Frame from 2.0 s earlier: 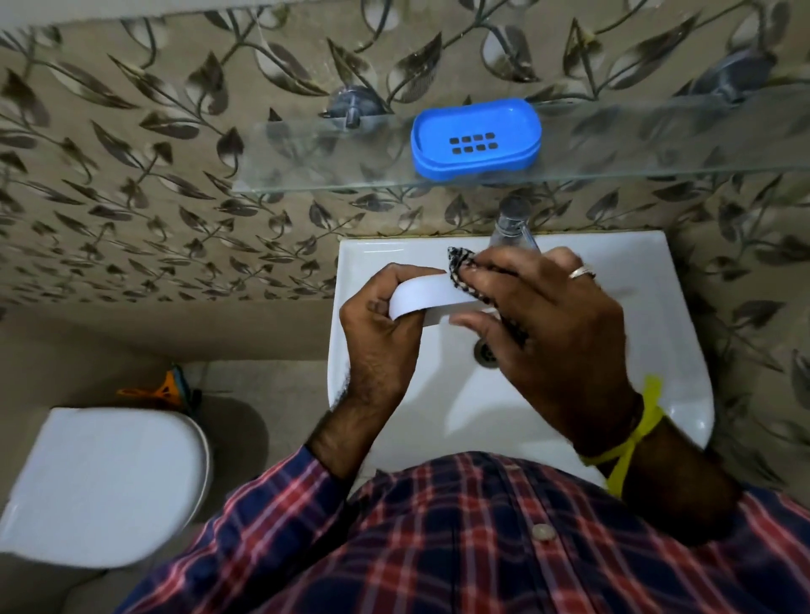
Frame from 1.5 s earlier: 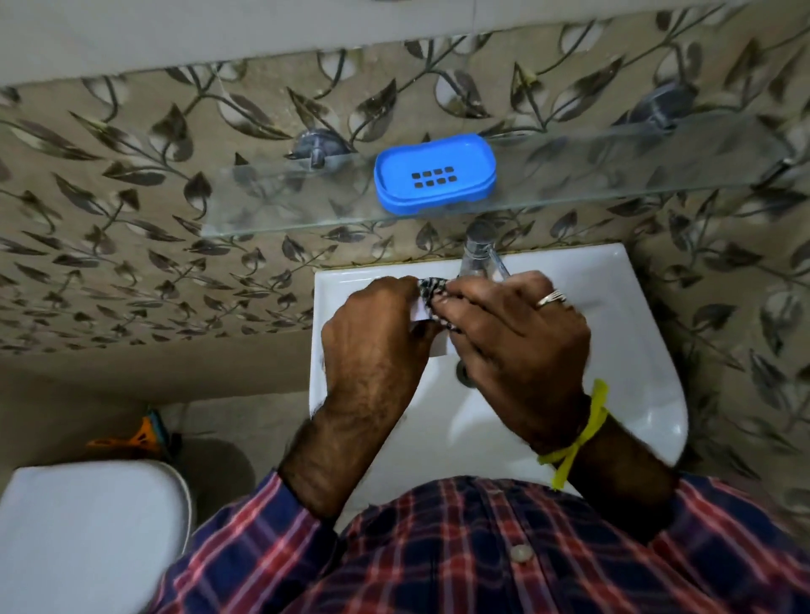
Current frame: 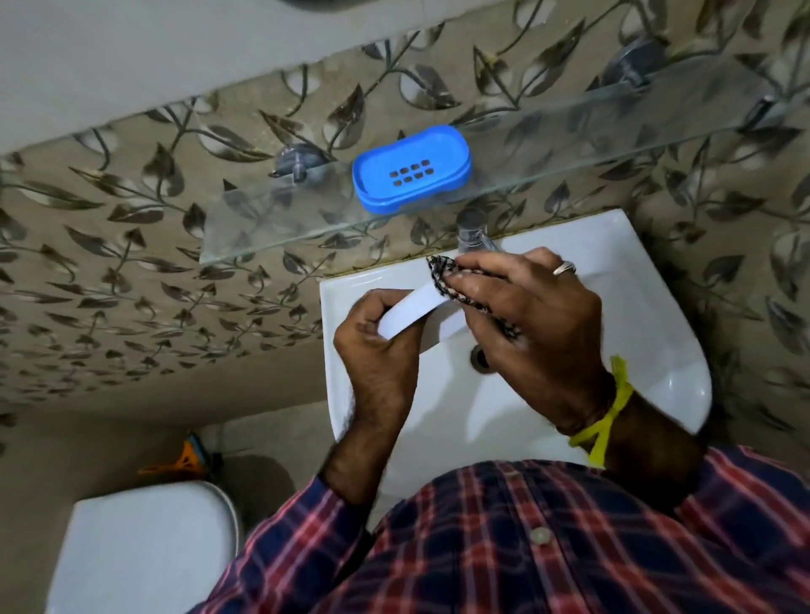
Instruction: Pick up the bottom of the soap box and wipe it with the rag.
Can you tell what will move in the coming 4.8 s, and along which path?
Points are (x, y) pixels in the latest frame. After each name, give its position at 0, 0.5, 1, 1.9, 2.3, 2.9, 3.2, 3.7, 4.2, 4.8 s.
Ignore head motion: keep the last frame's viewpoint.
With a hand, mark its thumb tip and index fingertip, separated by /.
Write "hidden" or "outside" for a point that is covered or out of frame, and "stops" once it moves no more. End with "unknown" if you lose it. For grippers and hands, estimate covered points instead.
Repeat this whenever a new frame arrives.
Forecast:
white soap box lid: (421, 308) (422, 310) (404, 311) (406, 296) (410, 304) (398, 304) (394, 297) (420, 297) (434, 257) (406, 278)
black and white checkered rag: (463, 294) (441, 299) (426, 307) (447, 285) (420, 290) (419, 299) (422, 300) (451, 286) (453, 273) (482, 304)
left hand: (423, 299)/(418, 297) (428, 298)/(432, 298) (405, 306)/(416, 298) (393, 293)/(389, 287) (411, 296)/(421, 282) (392, 292)/(404, 292) (384, 298)/(391, 287) (413, 295)/(409, 283) (411, 251)/(397, 257) (387, 253)/(374, 240)
right hand: (469, 285)/(455, 264) (461, 298)/(445, 282) (450, 302)/(434, 292) (441, 282)/(434, 256) (451, 290)/(424, 282) (445, 296)/(422, 283) (442, 297)/(427, 282) (473, 277)/(457, 258) (476, 279)/(463, 258) (478, 302)/(474, 289)

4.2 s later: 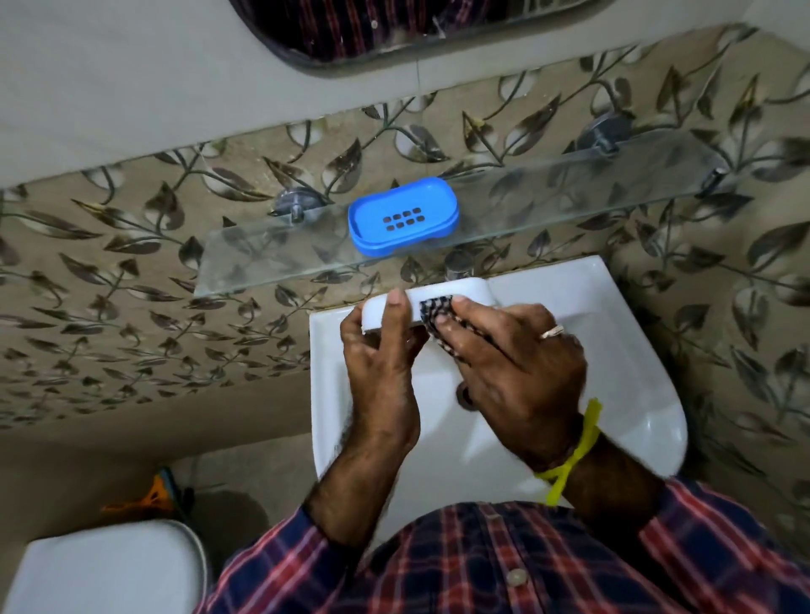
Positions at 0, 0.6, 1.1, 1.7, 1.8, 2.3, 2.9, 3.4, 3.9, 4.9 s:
white soap box lid: (423, 299) (396, 318) (423, 346) (418, 346) (421, 346) (418, 321) (416, 326) (430, 341) (439, 362) (422, 333)
black and white checkered rag: (440, 317) (467, 346) (433, 312) (431, 347) (443, 340) (432, 383) (439, 372) (441, 354) (451, 323) (450, 366)
left hand: (402, 294)/(388, 296) (379, 295)/(366, 279) (393, 298)/(418, 278) (389, 299)/(415, 273) (391, 296)/(417, 272) (384, 279)/(413, 254) (356, 291)/(414, 275) (396, 300)/(424, 279) (411, 313)/(440, 302) (399, 296)/(419, 280)
right hand: (462, 322)/(450, 304) (464, 344)/(460, 331) (431, 319)/(404, 291) (440, 347)/(411, 324) (450, 344)/(421, 320) (443, 376)/(417, 362) (457, 365)/(429, 353) (455, 347)/(428, 330) (457, 318)/(434, 296) (475, 367)/(449, 355)

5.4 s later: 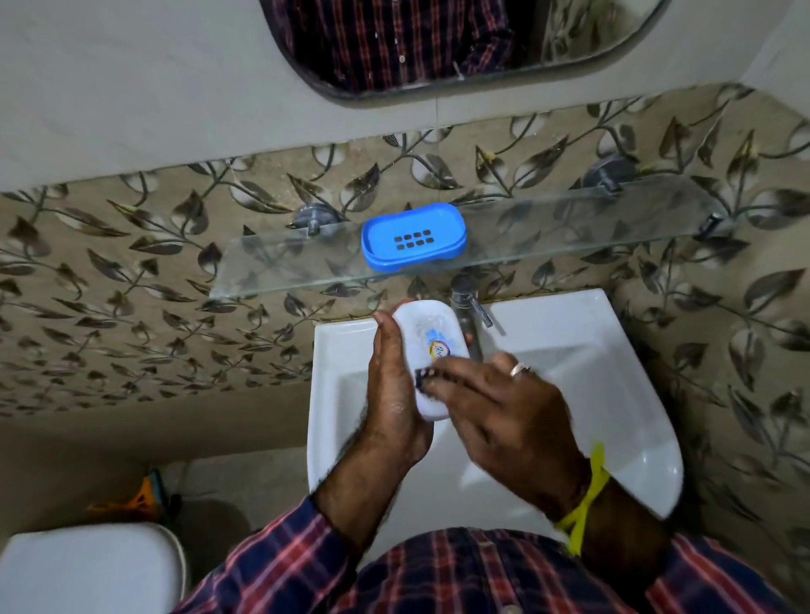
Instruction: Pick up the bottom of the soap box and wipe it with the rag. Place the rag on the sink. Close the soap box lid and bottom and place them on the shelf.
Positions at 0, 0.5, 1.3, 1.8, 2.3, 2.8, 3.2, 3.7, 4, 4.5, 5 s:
white soap box lid: (433, 354) (431, 382) (384, 398) (370, 394) (331, 396) (332, 373) (355, 356) (335, 291) (330, 258) (405, 256) (419, 276)
blue soap box bottom: (414, 237) (414, 237) (414, 237) (414, 237) (414, 237) (414, 237) (414, 237) (414, 237) (436, 224) (450, 279) (453, 282)
black and white checkered rag: (429, 377) (443, 342) (523, 412) (441, 394) (370, 334) stops
left hand: (385, 313)/(440, 324) (417, 337)/(422, 325) (356, 366)/(348, 363) (337, 380)/(347, 375) (311, 356)/(349, 366) (337, 340)/(316, 353) (385, 339)/(335, 319) (371, 296)/(302, 245) (343, 247)/(298, 205) (414, 226)/(393, 180) (417, 238)/(413, 199)
right hand: (457, 384)/(431, 374) (450, 341)/(433, 324) (502, 375)/(518, 374) (438, 357)/(455, 352) (378, 308)/(389, 315) (404, 340)/(410, 335) (409, 311)/(420, 317) (442, 267)/(439, 192) (440, 245)/(464, 174) (453, 246)/(463, 197) (454, 240)/(466, 196)

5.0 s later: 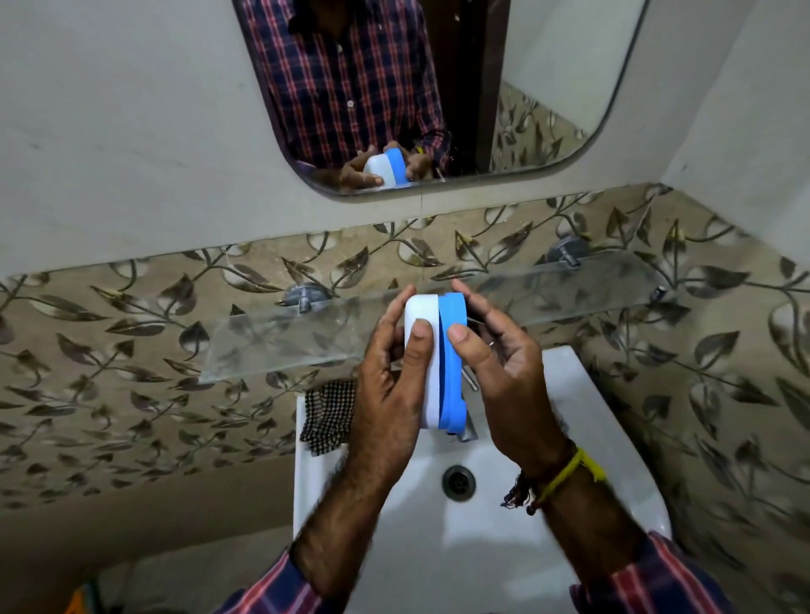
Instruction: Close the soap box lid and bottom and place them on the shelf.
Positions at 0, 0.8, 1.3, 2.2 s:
white soap box lid: (424, 360) (441, 368) (458, 357) (450, 277)
blue soap box bottom: (453, 362) (462, 374) (488, 365) (459, 307)
left hand: (423, 327)/(413, 288) (432, 336)/(426, 302) (424, 324)/(415, 290) (445, 316)/(394, 237)
right hand: (453, 326)/(458, 283) (460, 337)/(454, 305) (492, 316)/(479, 299) (483, 297)/(496, 270)

